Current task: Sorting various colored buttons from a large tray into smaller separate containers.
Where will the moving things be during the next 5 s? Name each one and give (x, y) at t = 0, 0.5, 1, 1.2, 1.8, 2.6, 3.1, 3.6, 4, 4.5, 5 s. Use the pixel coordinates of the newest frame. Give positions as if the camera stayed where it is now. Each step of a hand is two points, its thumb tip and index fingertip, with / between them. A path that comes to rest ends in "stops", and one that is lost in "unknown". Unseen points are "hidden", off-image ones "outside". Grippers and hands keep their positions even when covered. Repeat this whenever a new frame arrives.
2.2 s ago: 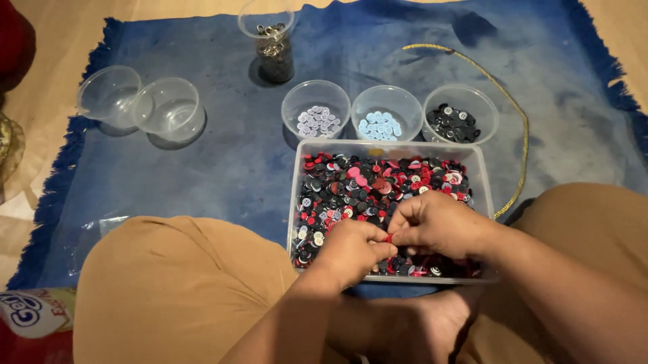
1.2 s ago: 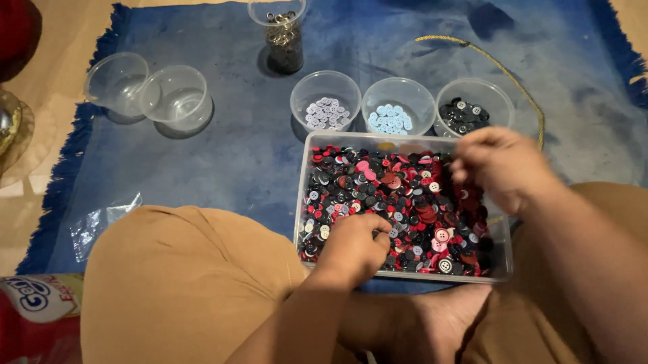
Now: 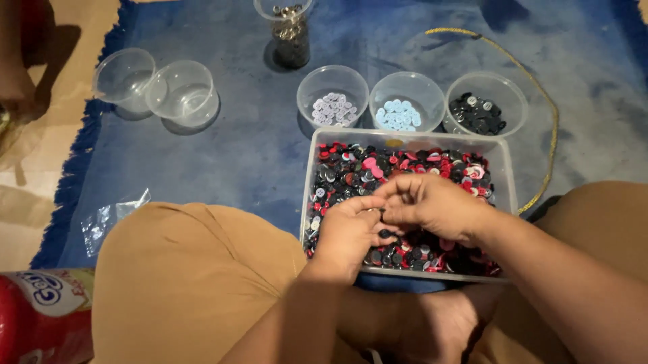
black button: hidden hidden hidden hidden hidden hidden hidden hidden (375, 210) (384, 229) hidden
left hand: (376, 213)/(381, 204) (384, 219)/(386, 202) (383, 223)/(386, 202) (383, 226)/(387, 206) (377, 225)/(379, 206) (379, 225)/(374, 202) (376, 213)/(358, 198) (374, 211)/(373, 200) (372, 214)/(374, 199) (382, 220)/(390, 211) (386, 227)/(375, 206)
right hand: (385, 219)/(376, 204) (391, 218)/(387, 207) (389, 218)/(390, 212) (391, 221)/(390, 217) (455, 156)/(458, 153) (389, 219)/(386, 202) (387, 225)/(390, 224) (394, 211)/(398, 210) (459, 164)/(452, 154) (405, 235)/(396, 227) (391, 237)/(386, 230)

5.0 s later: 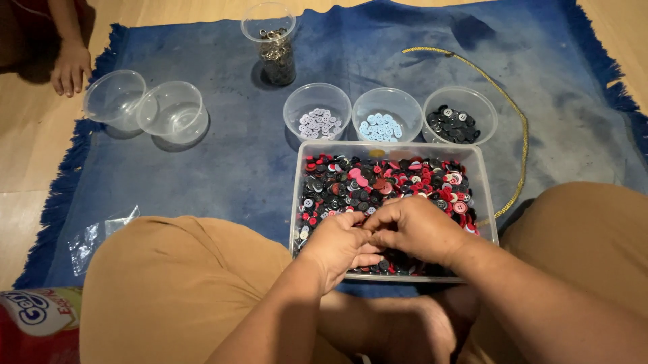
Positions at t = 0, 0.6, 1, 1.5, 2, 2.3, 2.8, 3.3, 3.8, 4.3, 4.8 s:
pale pearly button: hidden hidden hidden hidden (372, 232) (369, 227) (363, 219) (357, 210) (362, 217) (365, 215) (392, 180)
left hand: (370, 234)/(360, 214) (365, 233)/(359, 211) (367, 234)/(367, 214) (361, 244)/(370, 241) (364, 239)/(372, 238) (373, 241)/(371, 230) (375, 226)/(379, 226) (362, 216)/(364, 220) (359, 222)/(364, 220) (361, 222)/(360, 213) (373, 234)/(366, 214)
right hand: (375, 243)/(370, 236) (444, 157)/(441, 157) (479, 131)/(476, 121) (385, 241)/(370, 232) (383, 241)/(384, 234) (379, 228)/(376, 231) (370, 217)/(367, 211) (364, 213)/(361, 204) (372, 229)/(368, 226) (378, 228)/(371, 228) (396, 180)/(393, 191)

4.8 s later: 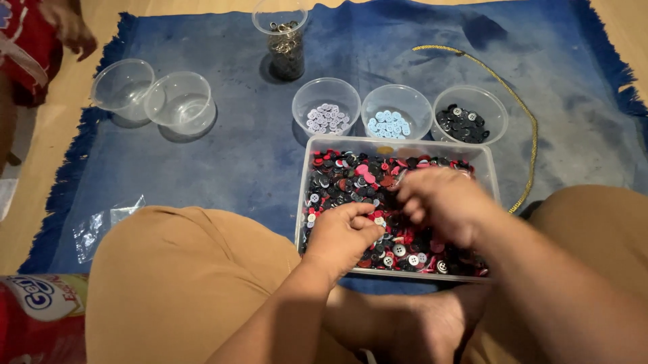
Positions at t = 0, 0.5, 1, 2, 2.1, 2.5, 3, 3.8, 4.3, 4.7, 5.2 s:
pale pearly button: (401, 179) (467, 144) (442, 149) (311, 125) stops
left hand: (380, 233)/(373, 213) (375, 225)/(372, 216) (376, 226)/(372, 217) (369, 251)/(379, 235) (368, 250)/(379, 242) (368, 247)/(379, 243) (375, 236)/(372, 230) (369, 237)/(374, 245) (369, 237)/(375, 242) (373, 249)/(375, 239) (369, 233)/(377, 230)
right hand: (405, 180)/(401, 190) (475, 137)/(470, 140) (449, 147)/(447, 145) (428, 193)/(424, 188) (432, 196)/(428, 190) (423, 201)/(418, 196) (387, 224)/(388, 231) (402, 235)/(398, 236) (390, 171)/(381, 165) (397, 240)/(387, 227) (428, 184)/(420, 174)

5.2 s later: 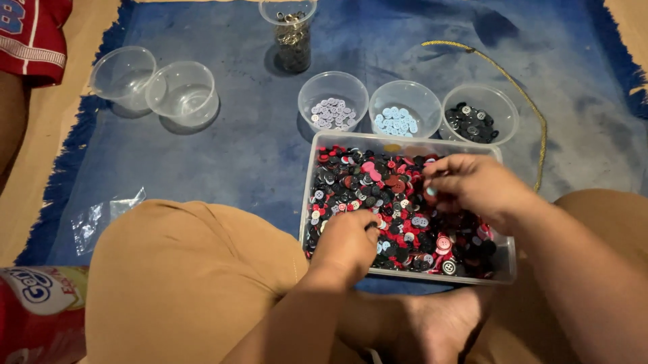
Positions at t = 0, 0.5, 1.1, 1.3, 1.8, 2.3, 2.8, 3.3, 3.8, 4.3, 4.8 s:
left hand: (373, 231)/(381, 228) (374, 231)/(377, 221) (377, 177)/(379, 174) (372, 166)/(375, 162) (371, 179)/(371, 185) (390, 235)/(391, 206) (397, 247)/(393, 253) (381, 249)/(383, 235) (379, 239)/(383, 242) (382, 240)/(387, 244) (389, 249)/(391, 251)
right hand: (434, 183)/(426, 172) (444, 176)/(441, 175) (408, 133)/(408, 134) (407, 136)/(412, 131) (412, 98)/(410, 103) (417, 191)/(413, 181) (417, 244)/(412, 242) (405, 247)/(398, 241) (399, 245)/(395, 250) (443, 216)/(412, 222) (401, 242)/(397, 243)

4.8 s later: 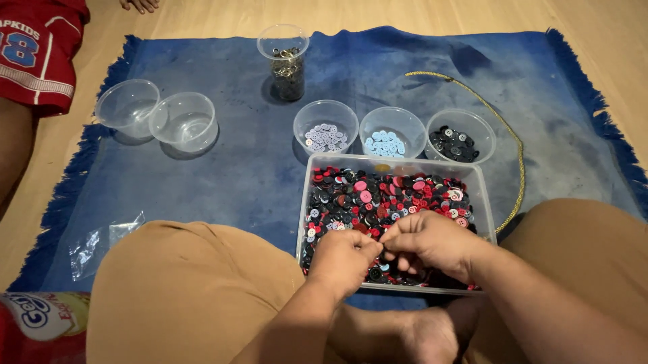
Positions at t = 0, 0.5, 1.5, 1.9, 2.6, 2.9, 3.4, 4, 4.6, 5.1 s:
black button: hidden hidden hidden hidden (393, 217) (424, 193) hidden hidden hidden hidden
left hand: (377, 253)/(380, 255) (378, 251)/(379, 255) (370, 256)/(369, 249) (368, 247)/(372, 242) (367, 244)/(371, 240) (368, 244)/(371, 239) (364, 243)/(369, 238) (370, 251)/(375, 245) (361, 244)/(366, 238) (366, 247)/(370, 247)
right hand: (388, 246)/(385, 248) (446, 175)/(445, 178) (379, 247)/(377, 248) (381, 242)/(384, 245) (405, 209)/(397, 207) (439, 188)/(420, 180) (452, 164)/(447, 165) (396, 226)/(391, 221) (380, 240)/(377, 237) (378, 242)/(381, 244)

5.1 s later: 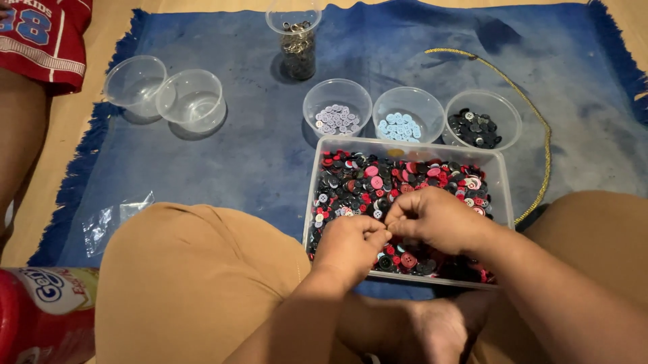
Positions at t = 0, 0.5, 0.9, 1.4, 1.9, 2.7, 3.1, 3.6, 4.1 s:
black button: hidden hidden hidden (380, 229) (390, 208) hidden hidden hidden hidden
right hand: (392, 233)/(396, 234) (451, 179)/(448, 184) (478, 140)/(479, 125) (385, 230)/(377, 226) (402, 209)/(399, 207) (459, 151)/(451, 149) (470, 150)/(464, 153) (424, 200)/(423, 191) (408, 223)/(412, 227)

